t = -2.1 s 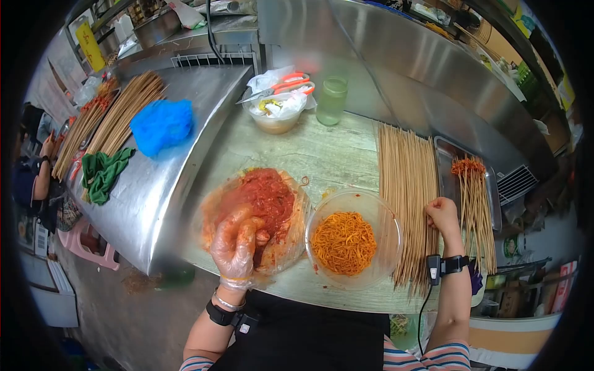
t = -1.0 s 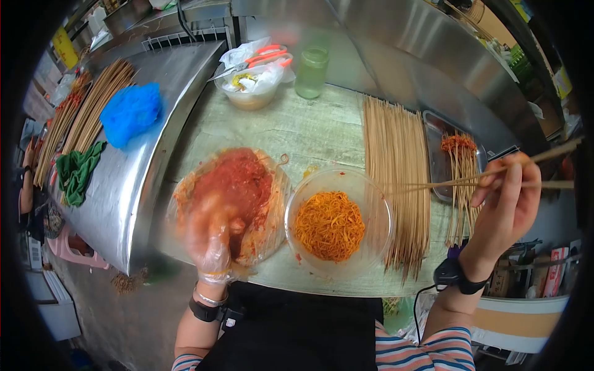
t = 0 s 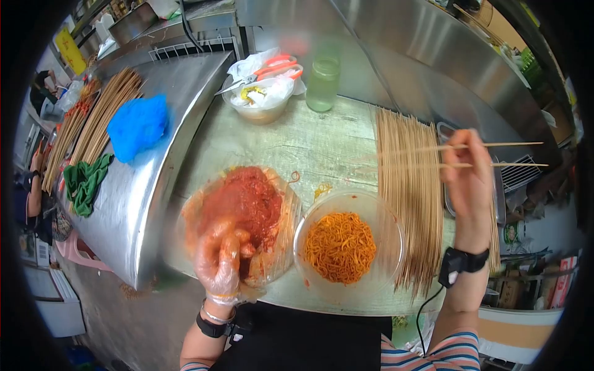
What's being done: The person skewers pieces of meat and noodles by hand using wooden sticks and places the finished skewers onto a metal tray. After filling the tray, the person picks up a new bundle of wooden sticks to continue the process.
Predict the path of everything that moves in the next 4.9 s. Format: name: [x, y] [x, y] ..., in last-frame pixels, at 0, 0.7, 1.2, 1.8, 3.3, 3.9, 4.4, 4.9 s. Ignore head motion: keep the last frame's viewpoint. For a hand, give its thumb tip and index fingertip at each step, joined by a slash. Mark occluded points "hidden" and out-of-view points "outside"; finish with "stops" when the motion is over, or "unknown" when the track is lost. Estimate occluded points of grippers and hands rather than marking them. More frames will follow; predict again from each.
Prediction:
pair of wooden skewers: [459, 156] [398, 142] [409, 158] [454, 184] [434, 144] [412, 40] [479, 133] [393, 283]
yellow noodle scraps: [322, 189] [322, 189] [323, 186] [351, 178] [338, 149] hidden hidden hidden
left hand: [231, 240]/[227, 223] [234, 242]/[230, 228] [230, 241]/[228, 223] [231, 239]/[228, 224] [233, 240]/[230, 227] [235, 245]/[234, 231] [233, 244]/[233, 228] [193, 238]/[191, 223]
right hand: [473, 134]/[454, 144] [375, 133]/[365, 148] [392, 148]/[380, 161] [462, 165]/[445, 174] [404, 130]/[392, 139] [376, 22]/[359, 38] [458, 97]/[430, 111] [389, 269]/[375, 268]

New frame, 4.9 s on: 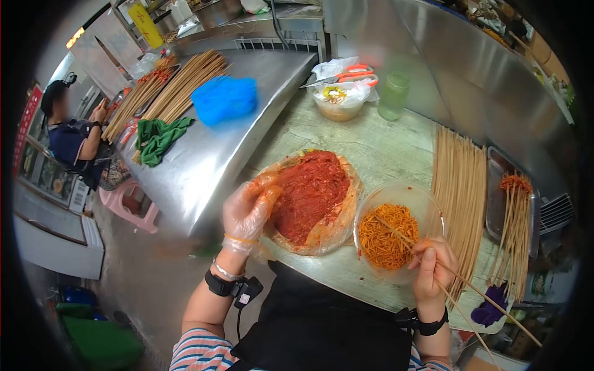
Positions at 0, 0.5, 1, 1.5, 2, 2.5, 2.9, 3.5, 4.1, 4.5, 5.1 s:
pair of wooden skewers: [433, 262] [432, 257] [434, 259] [435, 261] [433, 261] [434, 261] [440, 264] [499, 243] [492, 238] [499, 238] [470, 266]
slice of red marinated meat: hidden hidden hidden [292, 172] [262, 175] [277, 176] [295, 198] [319, 216] [332, 216] [368, 229] [370, 227]
pinch of orange noodles: hidden hidden hidden hidden hidden hidden hidden hidden hidden [411, 196] [368, 226]
left hand: [271, 193]/[272, 181] [275, 183]/[276, 176] [309, 171]/[304, 165] [289, 181]/[287, 178] [265, 182]/[261, 173] [281, 172]/[280, 174] [304, 203]/[303, 185] [313, 215]/[317, 206] [319, 215]/[325, 205] [352, 203]/[369, 205] [347, 200]/[369, 199]
right hand: [432, 247]/[420, 248] [430, 249]/[423, 249] [428, 248]/[422, 248] [428, 249]/[423, 249] [428, 249]/[422, 249] [428, 248]/[422, 249] [435, 246]/[426, 249] [469, 218]/[451, 224] [492, 220]/[474, 225] [519, 226]/[499, 227] [494, 252]/[467, 255]

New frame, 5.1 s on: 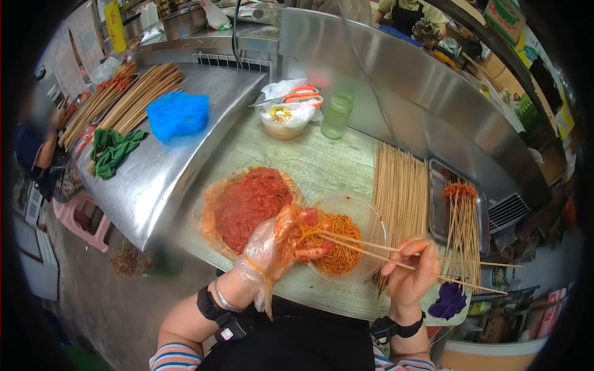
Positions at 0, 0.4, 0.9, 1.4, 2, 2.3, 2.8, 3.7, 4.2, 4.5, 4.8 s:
pair of wooden skewers: [413, 262] [410, 254] [415, 249] [411, 241] [414, 234] [422, 238] [407, 236] [381, 270] [363, 278] [366, 276] [352, 280]
slice of red marinated meat: [314, 235] [311, 234] [314, 240] [313, 241] [314, 240] [312, 241] [302, 234] [277, 210] [266, 206] stops
pinch of orange noodles: [311, 234] [305, 229] [308, 239] [305, 238] [302, 239] [307, 232] [299, 226] [277, 196] [266, 191] stops
left hand: [290, 210]/[311, 210] [307, 231]/[312, 221] [318, 249]/[318, 234] [313, 243]/[318, 231] [313, 248]/[319, 228] [303, 230]/[315, 224] [295, 224]/[306, 216] [266, 204]/[272, 191] [254, 201]/[261, 187] [256, 204]/[262, 188] [259, 204]/[264, 189]
right hand: [435, 247]/[408, 253] [441, 241]/[417, 245] [437, 231]/[411, 240] [434, 225]/[415, 232] [431, 215]/[412, 224] [434, 218]/[414, 227] [425, 220]/[406, 227] [380, 260]/[358, 257] [343, 268]/[334, 262] [357, 266]/[344, 260] [331, 269]/[327, 262]

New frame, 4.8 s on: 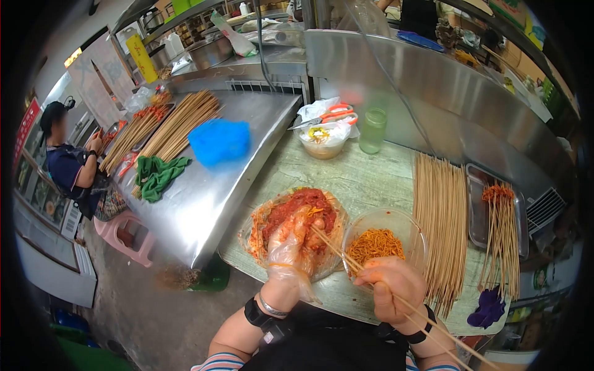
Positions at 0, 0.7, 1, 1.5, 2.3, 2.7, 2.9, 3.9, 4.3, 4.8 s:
pair of wooden skewers: [388, 291] [375, 313] [398, 270] [510, 236] hidden hidden hidden hidden hidden hidden
pair of wooden skewers: hidden hidden hidden hidden hidden hidden hidden [445, 251] [442, 246] [415, 269]
slice of red marinated meat: [314, 224] [325, 237] [344, 230] [502, 194] hidden hidden hidden hidden hidden hidden
pinch of orange noodles: [313, 211] [323, 223] hidden hidden hidden hidden hidden hidden hidden hidden
left hand: [303, 224]/[307, 209] [308, 229]/[307, 215] [285, 214]/[286, 197] [280, 229]/[272, 213] [286, 234]/[283, 219] [291, 233]/[287, 219] [291, 235]/[286, 220] [294, 235]/[290, 221] [293, 234]/[288, 221] [249, 218]/[251, 209]
right hand: [369, 282]/[365, 274] [337, 273]/[338, 259] [392, 272]/[385, 262] [516, 232]/[512, 224] [496, 253]/[506, 238] [451, 230]/[454, 232] [453, 231]/[454, 235] [421, 244]/[414, 244] [452, 235]/[440, 236] [409, 253]/[399, 259]

